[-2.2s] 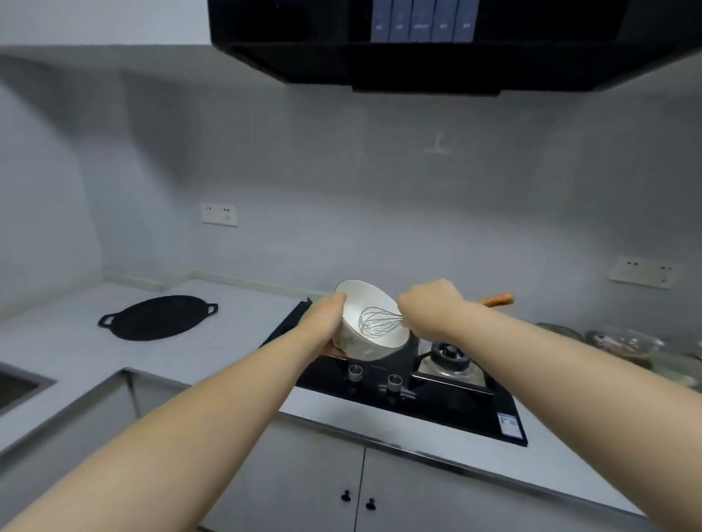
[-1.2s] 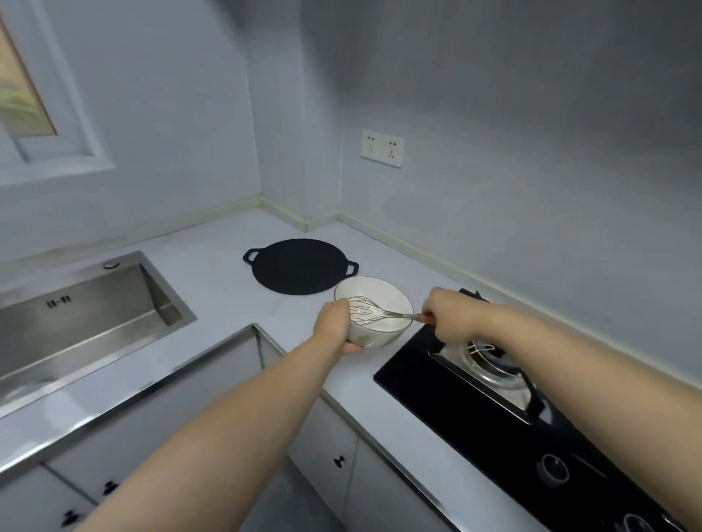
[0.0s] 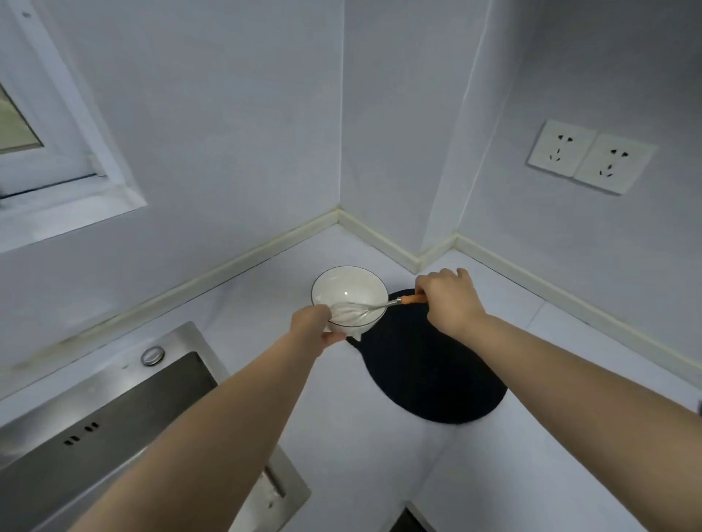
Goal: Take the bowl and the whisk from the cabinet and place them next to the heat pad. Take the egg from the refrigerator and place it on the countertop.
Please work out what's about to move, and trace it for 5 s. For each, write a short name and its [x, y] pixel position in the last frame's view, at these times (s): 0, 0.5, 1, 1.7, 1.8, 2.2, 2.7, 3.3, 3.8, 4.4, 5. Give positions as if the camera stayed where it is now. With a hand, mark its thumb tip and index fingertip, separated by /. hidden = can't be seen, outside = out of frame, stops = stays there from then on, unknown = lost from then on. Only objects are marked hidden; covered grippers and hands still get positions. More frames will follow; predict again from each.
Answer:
white ceramic bowl: [350, 299] [355, 277] [353, 277] [356, 284] [356, 285] [355, 284] [353, 280] [358, 301] [358, 301] [358, 301] hidden
wire whisk with wooden handle: [386, 304] [382, 272] [380, 266] [369, 274] [370, 276] [369, 275] [368, 273] [381, 276] [381, 276] [381, 276] hidden
left hand: [329, 321]/[331, 314] [334, 288]/[339, 281] [334, 288]/[338, 281] [336, 292]/[339, 289] [334, 291]/[338, 289] [338, 289]/[336, 283] [337, 284]/[322, 258] [380, 304]/[381, 247] [590, 507]/[648, 379] unknown
right hand: [438, 295]/[421, 290] [411, 271]/[399, 263] [399, 282]/[384, 267] [387, 265]/[378, 269] [388, 267]/[378, 271] [382, 272]/[370, 270] [382, 277]/[370, 270] [419, 296]/[425, 249] outside unknown

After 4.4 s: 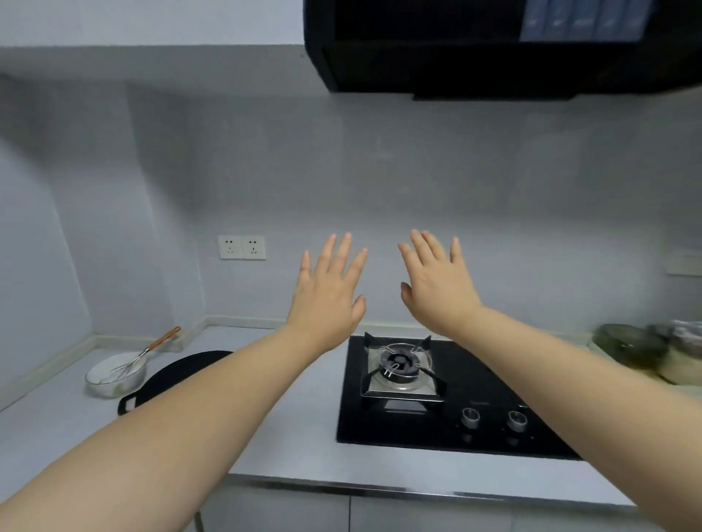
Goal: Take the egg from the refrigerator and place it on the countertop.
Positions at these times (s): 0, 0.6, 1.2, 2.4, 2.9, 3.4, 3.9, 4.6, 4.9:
left hand: [363, 290]/[362, 241] outside outside outside outside outside outside outside outside
right hand: [401, 278]/[402, 236] outside outside outside outside outside outside outside outside

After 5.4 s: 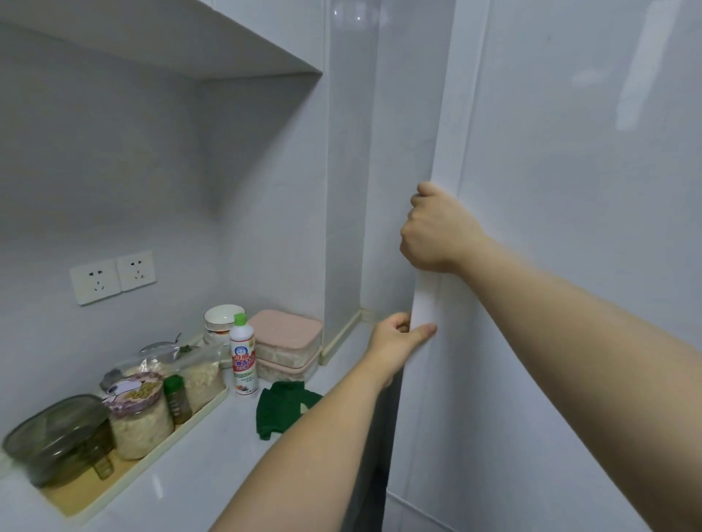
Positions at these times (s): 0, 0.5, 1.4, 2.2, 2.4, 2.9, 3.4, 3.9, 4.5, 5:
white refrigerator door: [570, 252] [658, 331] hidden hidden outside stops
left hand: [433, 327]/[429, 325] [430, 377]/[411, 386] unknown
right hand: [420, 237]/[430, 247] [399, 254]/[421, 277] unknown

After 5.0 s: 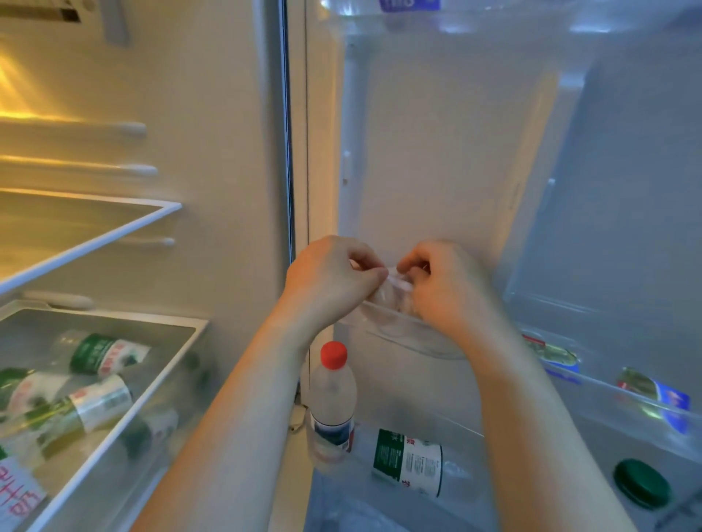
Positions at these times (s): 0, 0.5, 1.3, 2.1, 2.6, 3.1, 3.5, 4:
clear plastic bag: [393, 293] [387, 292] [385, 287] [387, 286] [388, 283] [393, 283] [390, 281] [397, 277]
left hand: [384, 267]/[387, 278] [373, 255]/[377, 269] [365, 251]/[373, 262] [366, 256]/[386, 253] [359, 245]/[367, 250] [355, 242]/[361, 230] [336, 236]/[349, 208] [292, 206]/[273, 146]
right hand: [409, 266]/[395, 270] [392, 270]/[390, 272] [392, 265]/[394, 269] [396, 262]/[397, 273] [409, 259]/[414, 273] [433, 240]/[431, 233] [431, 244]/[435, 209] [471, 197]/[447, 203]

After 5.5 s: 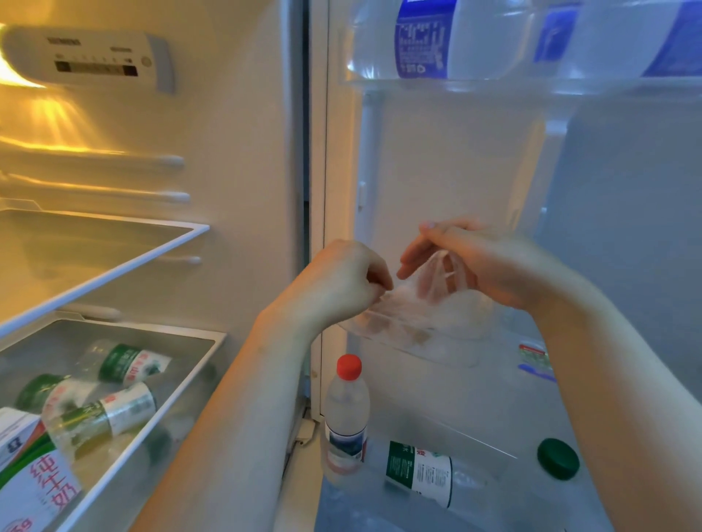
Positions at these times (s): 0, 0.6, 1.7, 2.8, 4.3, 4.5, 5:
clear plastic bag: [422, 302] [409, 313] [399, 325] [419, 305] [419, 305] [419, 305] hidden
pale brown egg: hidden hidden hidden [380, 265] [235, 417] outside hidden
pale brown egg: hidden hidden [409, 316] [433, 282] [282, 368] outside hidden
left hand: [375, 279]/[394, 282] [386, 301]/[371, 300] [384, 306]/[386, 291] [394, 271]/[394, 244] [218, 395]/[202, 398] outside unknown
right hand: [417, 222]/[406, 265] [415, 305]/[424, 312] [409, 333]/[385, 313] [428, 294]/[429, 278] [285, 387]/[266, 346] outside unknown

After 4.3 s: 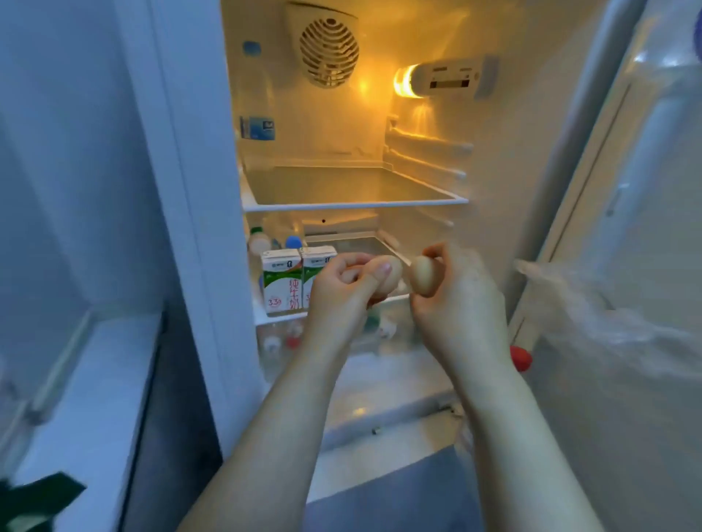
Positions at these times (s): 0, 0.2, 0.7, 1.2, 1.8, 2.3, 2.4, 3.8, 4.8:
pale brown egg: [384, 274] [321, 341] hidden hidden hidden hidden hidden hidden hidden
pale brown egg: [424, 275] [365, 334] hidden hidden hidden hidden hidden hidden hidden
left hand: [386, 264]/[379, 259] [317, 335]/[322, 314] unknown
right hand: [418, 284]/[422, 254] [358, 347]/[357, 317] unknown

